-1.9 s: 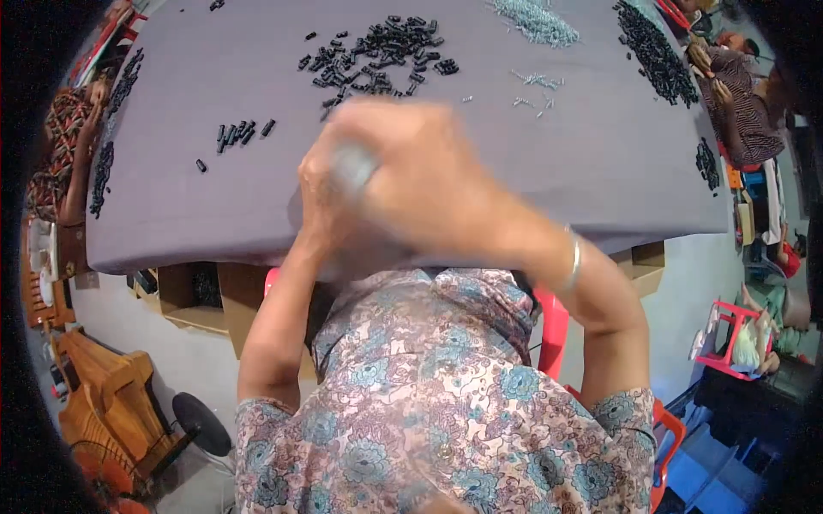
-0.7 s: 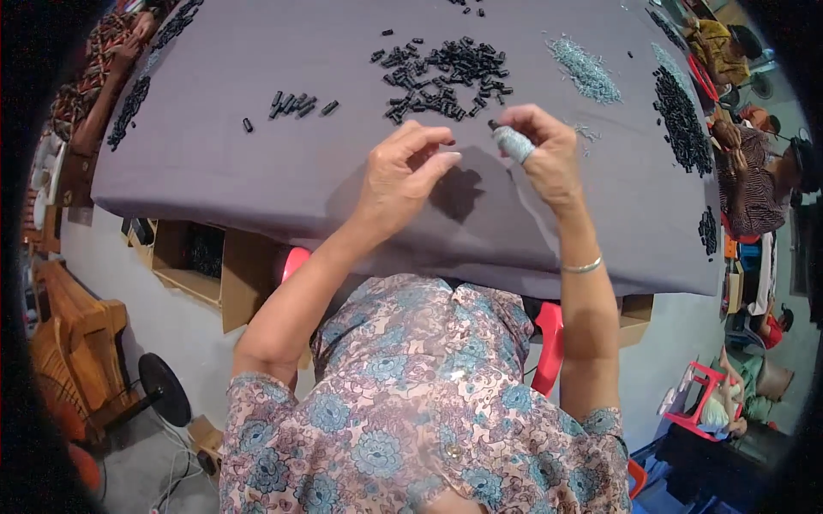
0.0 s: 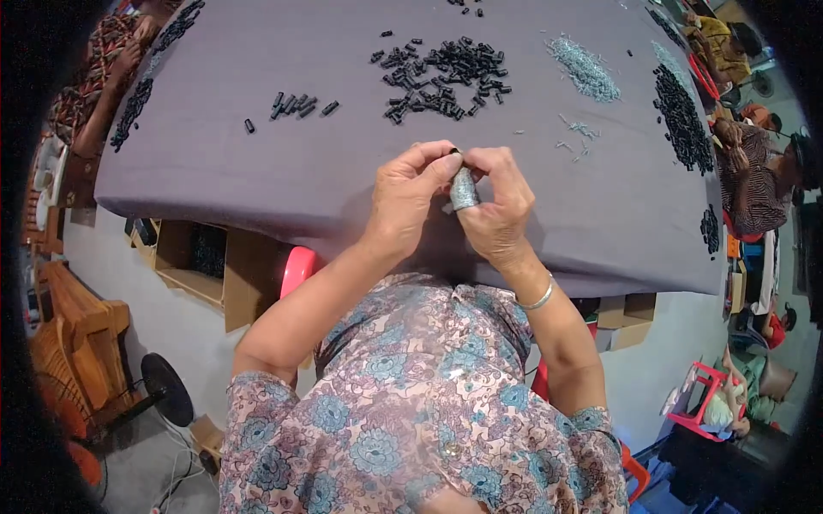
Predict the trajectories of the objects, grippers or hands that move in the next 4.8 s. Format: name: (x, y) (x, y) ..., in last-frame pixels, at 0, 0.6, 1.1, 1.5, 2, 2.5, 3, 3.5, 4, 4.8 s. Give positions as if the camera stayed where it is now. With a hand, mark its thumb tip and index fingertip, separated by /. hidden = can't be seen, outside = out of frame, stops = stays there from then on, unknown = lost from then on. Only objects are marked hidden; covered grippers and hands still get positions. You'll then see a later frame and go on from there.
small black plastic cap: hidden hidden hidden hidden hidden hidden (472, 109) (470, 118) (460, 142) (458, 152)
small pale blue pin: (518, 131) (518, 130) (467, 136) (456, 146) hidden hidden hidden hidden hidden hidden
right hand: (462, 174)/(470, 156) (529, 145)/(519, 132) (476, 143)/(468, 132) (470, 156)/(460, 141) (470, 163)/(464, 147) (463, 160)/(459, 157) (497, 117)/(481, 96) (476, 117)/(473, 110) (469, 136)/(466, 133) (463, 149)/(460, 147)

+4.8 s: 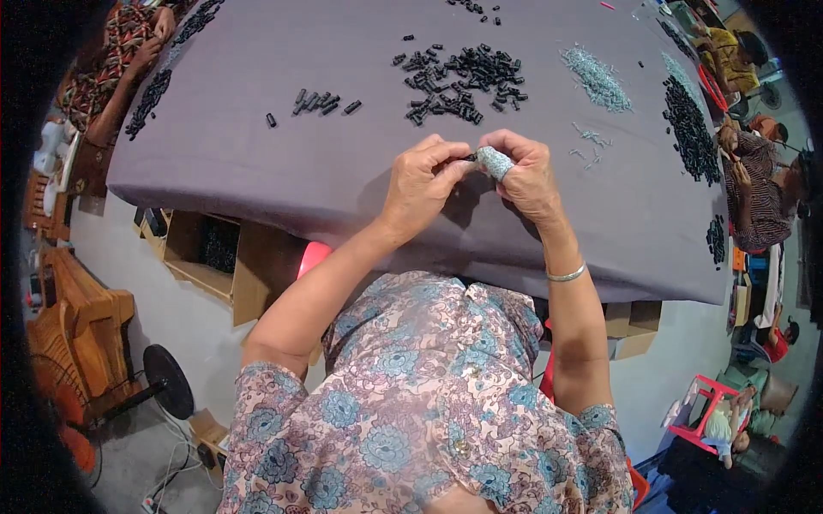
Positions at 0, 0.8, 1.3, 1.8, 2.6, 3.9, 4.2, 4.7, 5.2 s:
black plastic tube: (469, 157) (485, 159) (476, 157) (373, 112) stops
small black plastic cap: hidden hidden hidden (516, 108) (478, 146) (482, 161) (478, 160) (476, 154) (472, 149)
small pale blue pin: hidden hidden hidden hidden hidden hidden hidden (570, 140) (478, 145)
left hand: (465, 165)/(468, 155) (477, 168)/(485, 149) (473, 167)/(481, 150) (370, 115)/(370, 108) (476, 161)/(477, 137) (469, 163)/(471, 157) (468, 160)/(467, 156) (467, 159)/(473, 155) (465, 151)/(473, 145)
right hand: (481, 153)/(478, 150) (499, 143)/(475, 159) (487, 143)/(477, 169) (523, 117)/(523, 113) (495, 142)/(482, 141) (555, 135)/(551, 133) (597, 151)/(593, 141) (574, 148)/(571, 139) (483, 152)/(484, 143)

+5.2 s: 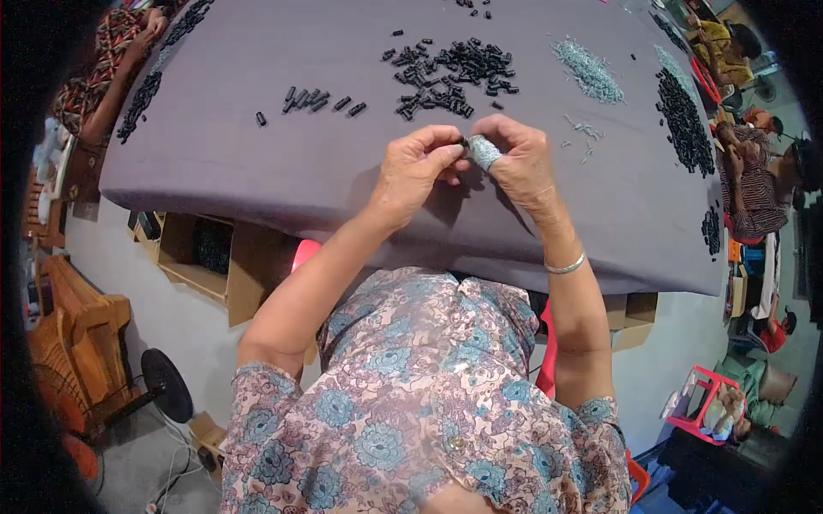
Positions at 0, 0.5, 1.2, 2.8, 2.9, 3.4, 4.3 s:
right hand: (475, 145)/(476, 137) (482, 153)/(485, 139) (476, 184)/(467, 155) (481, 144)/(474, 137) (482, 147)/(476, 139) stops

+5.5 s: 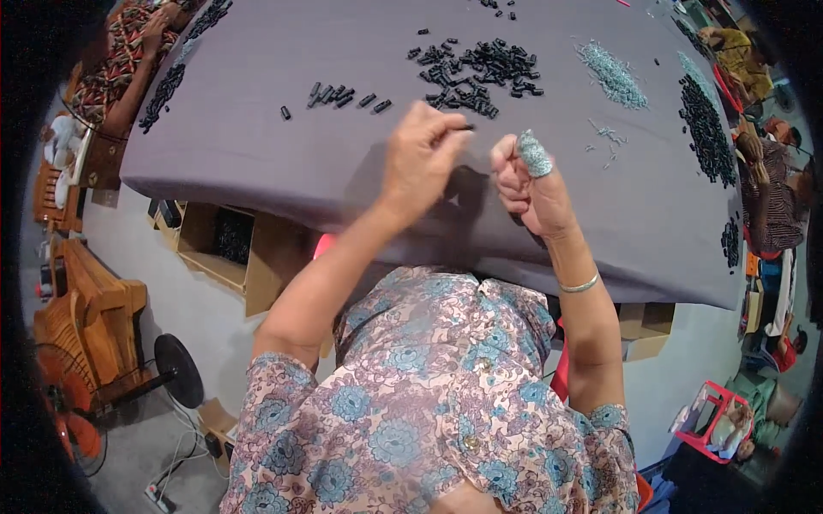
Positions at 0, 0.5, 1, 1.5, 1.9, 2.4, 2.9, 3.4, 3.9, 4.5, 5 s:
black plastic tube: (465, 127) (368, 96) (370, 98) hidden hidden hidden hidden hidden hidden hidden hidden
bunch of black plastic tubes: (332, 95) (332, 95) (332, 95) (347, 93) (308, 106) (244, 203) hidden hidden hidden hidden hidden
left hand: (462, 136)/(461, 126) (367, 103)/(365, 96) (357, 109)/(283, 79) (379, 95)/(356, 75) (323, 103)/(317, 99) (252, 196)/(246, 195) (286, 170)/(282, 170) (409, 116)/(412, 108) (406, 105)/(411, 89) (402, 105)/(409, 90) (416, 108)/(422, 92)
right hand: (519, 137)/(507, 166) (516, 139)/(526, 158) (516, 143)/(526, 161) (516, 141)/(526, 160) (513, 141)/(523, 160) (512, 141)/(519, 158) (515, 138)/(523, 156) (519, 144)/(518, 147) (525, 149)/(521, 146) (559, 100)/(558, 93) (539, 109)/(540, 101)

